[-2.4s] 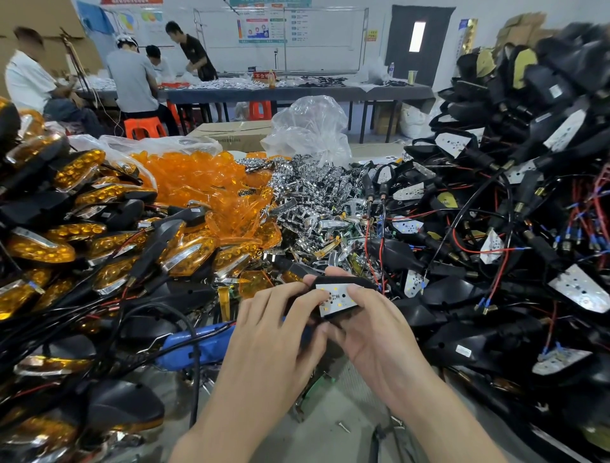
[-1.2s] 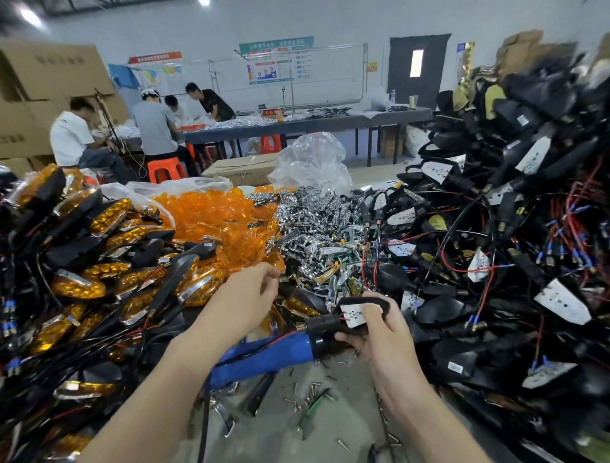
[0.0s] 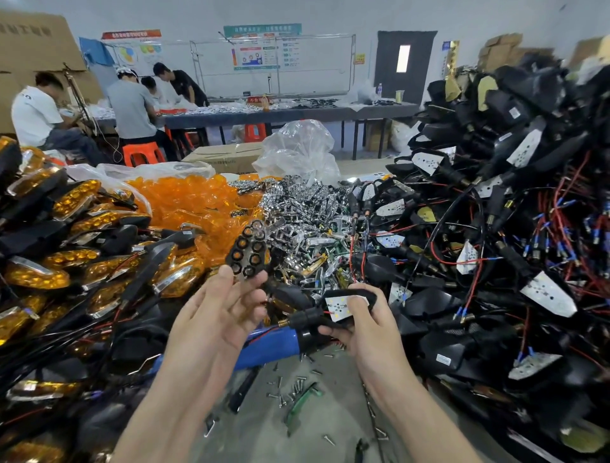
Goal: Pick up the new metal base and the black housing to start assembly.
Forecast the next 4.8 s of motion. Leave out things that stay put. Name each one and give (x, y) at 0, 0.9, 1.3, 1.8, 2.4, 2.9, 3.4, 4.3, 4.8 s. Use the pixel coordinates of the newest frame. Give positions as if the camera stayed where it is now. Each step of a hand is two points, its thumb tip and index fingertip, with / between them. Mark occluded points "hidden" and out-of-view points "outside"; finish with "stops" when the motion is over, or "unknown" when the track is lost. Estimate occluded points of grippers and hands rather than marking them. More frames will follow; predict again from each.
black lamp housing with cable: (347, 305) (345, 308) (344, 307) (353, 303) (363, 299) (366, 300) (363, 298) (346, 306) (348, 305)
chrome reflector base with holes: (247, 251) (239, 299) (236, 301) (262, 305) (270, 302) (269, 299) (301, 306) (318, 319) (331, 312)
left hand: (227, 269)/(238, 276) (227, 277)/(266, 268) (216, 278)/(265, 290) (280, 309)/(277, 312) (283, 308)/(293, 306) (280, 309)/(295, 308) (322, 323)/(311, 277) (335, 340)/(314, 280) (336, 335)/(318, 274)
right hand: (346, 302)/(340, 292) (345, 301)/(341, 290) (345, 301)/(340, 289) (354, 298)/(349, 285) (365, 288)/(355, 272) (363, 286)/(344, 282) (362, 285)/(347, 276) (340, 302)/(331, 293) (348, 302)/(326, 294)

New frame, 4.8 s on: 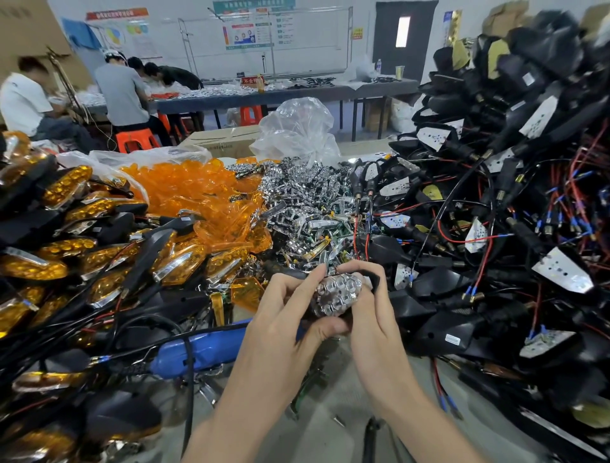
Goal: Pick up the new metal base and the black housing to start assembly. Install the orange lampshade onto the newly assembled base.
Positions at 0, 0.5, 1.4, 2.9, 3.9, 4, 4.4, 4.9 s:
black lamp housing with cable: (355, 286) (345, 288) (352, 289) (358, 289) (387, 276) stops
chrome reflector base with holes: (337, 294) (341, 292) (353, 288) (358, 285) (394, 272) (393, 272) (391, 273) (389, 275)
left hand: (343, 318)/(322, 255) (344, 318)/(330, 258) (340, 314)/(327, 261) (331, 310)/(335, 283) (313, 309)/(309, 296) (309, 310)/(307, 304) (307, 309)/(305, 306) (303, 310)/(309, 300)
right hand: (355, 283)/(331, 276) (364, 276)/(330, 269) (337, 281)/(338, 274) (391, 255)/(344, 265) (373, 267)/(375, 248) (370, 268)/(375, 249) (366, 270)/(374, 251) (366, 273)/(371, 252)

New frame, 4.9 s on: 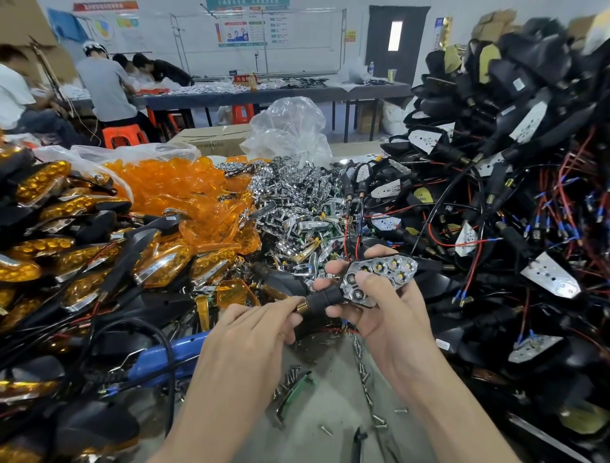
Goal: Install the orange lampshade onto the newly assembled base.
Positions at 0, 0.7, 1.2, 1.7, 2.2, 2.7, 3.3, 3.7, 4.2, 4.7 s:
black lamp housing with cable: (374, 283) (372, 282) (370, 281) (363, 281) (357, 291) (350, 294) (354, 295) (363, 291) (359, 293) (347, 296)
chrome reflector base with holes: (378, 280) (376, 279) (374, 278) (367, 279) (357, 288) (350, 291) (355, 292) (367, 287) (361, 290) (350, 292)
orange lampshade: hidden hidden hidden hidden hidden hidden hidden hidden (240, 218) (304, 277)
left hand: (291, 316)/(297, 305) (273, 331)/(294, 309) (273, 339)/(290, 317) (315, 304)/(325, 277) (342, 284)/(354, 287) (341, 289)/(360, 266) (358, 308)/(360, 279) (267, 244)/(270, 234) (259, 210)/(257, 222) (278, 278)/(293, 281)
right hand: (355, 278)/(361, 256) (353, 273)/(361, 254) (354, 272)/(359, 254) (347, 269)/(342, 259) (361, 261)/(331, 267) (360, 265)/(335, 266) (358, 272)/(346, 280) (372, 255)/(367, 257) (356, 259)/(354, 258) (340, 267)/(336, 267)

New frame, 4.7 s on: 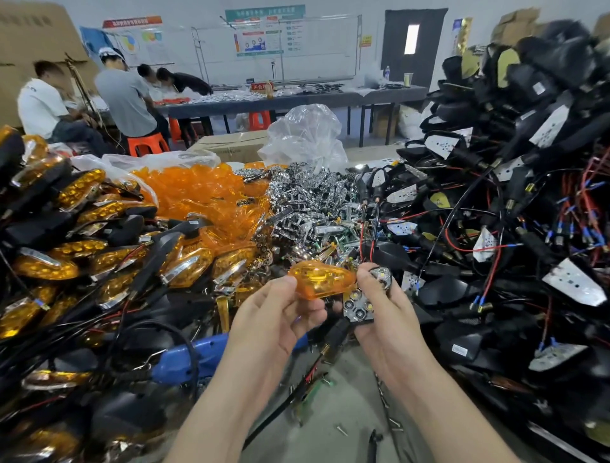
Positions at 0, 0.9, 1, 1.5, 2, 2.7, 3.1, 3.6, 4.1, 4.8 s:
black lamp housing with cable: (363, 300) (360, 302) (367, 298) (381, 293) (377, 295) (368, 300) (364, 295) (361, 305) (335, 287) (361, 315)
chrome reflector base with holes: (366, 296) (362, 299) (369, 296) (381, 290) (373, 293) hidden hidden hidden hidden hidden
orange lampshade: (322, 280) (307, 290) (302, 280) (327, 315) (332, 310) (348, 300) (345, 293) (357, 307) (339, 303) (362, 313)
left hand: (297, 280)/(311, 284) (327, 309)/(310, 270) (323, 299)/(301, 266) (350, 340)/(337, 296) (368, 339)/(350, 286) (365, 333)/(349, 273) (349, 330)/(349, 288) (340, 306)/(360, 280) (332, 307)/(334, 280) (360, 324)/(372, 291)
right hand: (357, 271)/(352, 271) (348, 277)/(350, 273) (358, 275)/(361, 268) (370, 291)/(375, 267) (367, 294)/(365, 267) (362, 275)/(341, 268) (329, 292)/(331, 262) (360, 278)/(339, 269) (349, 282)/(325, 266) (348, 283)/(339, 298)

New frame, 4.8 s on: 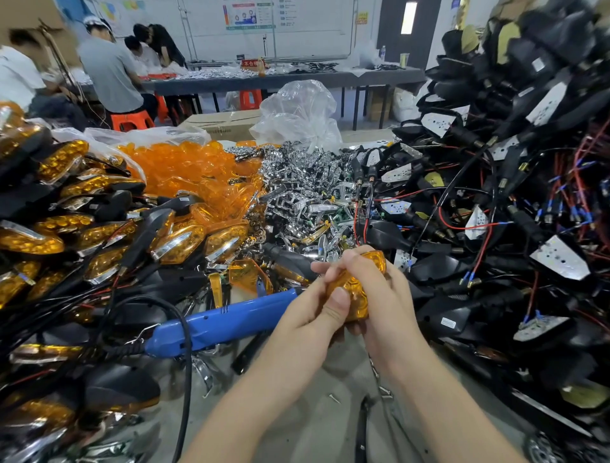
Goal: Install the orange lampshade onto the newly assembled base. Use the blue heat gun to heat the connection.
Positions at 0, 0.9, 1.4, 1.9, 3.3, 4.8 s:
black lamp housing with cable: (356, 286) (399, 292) (377, 291) (354, 289) (349, 293) (352, 296)
orange lampshade: (357, 284) (408, 280) (384, 280) (360, 280) (350, 283) (353, 287)
chrome trim strip with green back: (303, 367) (303, 367) (316, 345) (331, 270) (343, 271) (348, 273)
left hand: (355, 294)/(368, 263) (301, 339)/(284, 352) (310, 342)/(307, 344) (321, 285)/(325, 272) (340, 284)/(349, 254) (338, 284)/(352, 264)
right hand: (343, 255)/(334, 271) (398, 241)/(399, 252) (376, 241)/(378, 252) (363, 233)/(351, 255) (367, 242)/(332, 260) (368, 243)/(336, 264)

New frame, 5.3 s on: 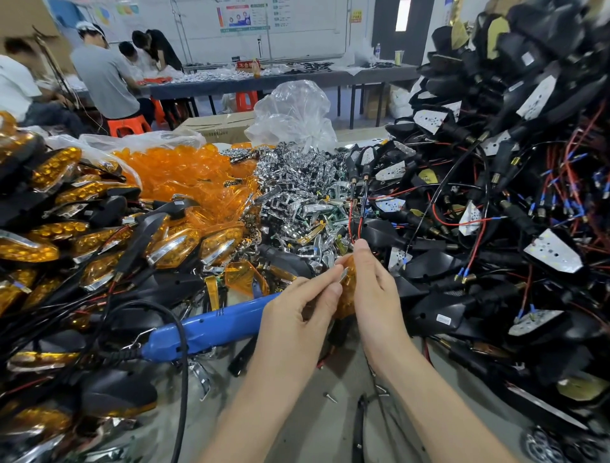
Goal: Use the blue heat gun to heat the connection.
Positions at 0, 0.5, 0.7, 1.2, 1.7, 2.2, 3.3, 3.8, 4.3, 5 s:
black lamp housing with cable: (347, 296) (352, 289) (353, 287) (358, 288) (351, 293) (346, 297) (347, 279) (390, 271) (387, 270) (391, 279)
orange lampshade: (347, 286) (351, 276) (354, 276) (358, 278) (354, 284) (348, 287) (358, 276) (395, 292) (395, 289) (403, 296)
chrome trim strip with green back: (341, 275) (339, 294) (341, 281) (343, 284) (345, 288) (338, 295) hidden hidden hidden hidden
left hand: (339, 285)/(347, 262) (332, 285)/(351, 266) (340, 289)/(348, 261) (342, 301)/(352, 275) (337, 287)/(351, 276) (334, 294)/(360, 295) (340, 306)/(357, 267) (281, 257)/(296, 251) (244, 246)/(251, 236) (302, 318)/(315, 323)
right hand: (359, 240)/(330, 265) (326, 254)/(334, 261) (330, 254)/(338, 258) (340, 255)/(344, 258) (338, 254)/(338, 262) (331, 263)/(329, 271) (333, 244)/(328, 253) (390, 230)/(385, 232) (384, 237)/(385, 230) (385, 235)/(376, 235)

